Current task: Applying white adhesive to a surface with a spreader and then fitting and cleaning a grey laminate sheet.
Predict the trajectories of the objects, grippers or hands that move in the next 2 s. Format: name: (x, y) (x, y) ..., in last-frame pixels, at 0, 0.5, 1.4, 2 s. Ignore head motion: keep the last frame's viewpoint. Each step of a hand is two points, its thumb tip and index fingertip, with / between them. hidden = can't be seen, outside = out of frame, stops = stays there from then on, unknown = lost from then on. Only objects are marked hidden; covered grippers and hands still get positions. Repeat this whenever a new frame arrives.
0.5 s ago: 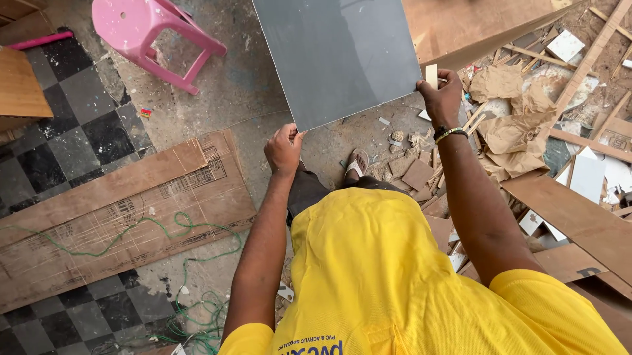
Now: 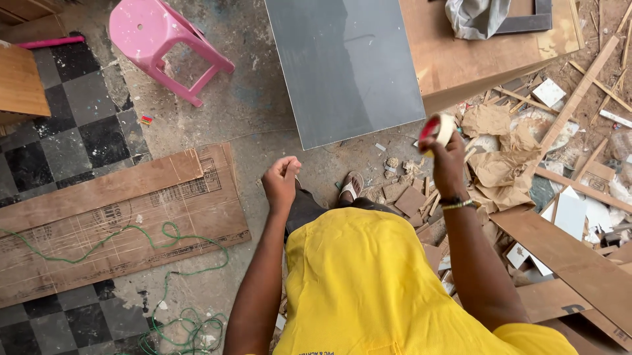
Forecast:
roll of masking tape: (436, 132) (355, 193) (346, 214) (310, 201)
left hand: (295, 162)/(293, 157) (351, 213)/(330, 167) (331, 237)/(339, 195) (302, 194)/(300, 190)
right hand: (428, 139)/(436, 129) (379, 195)/(366, 188) (370, 183)/(349, 190) (313, 220)/(313, 215)

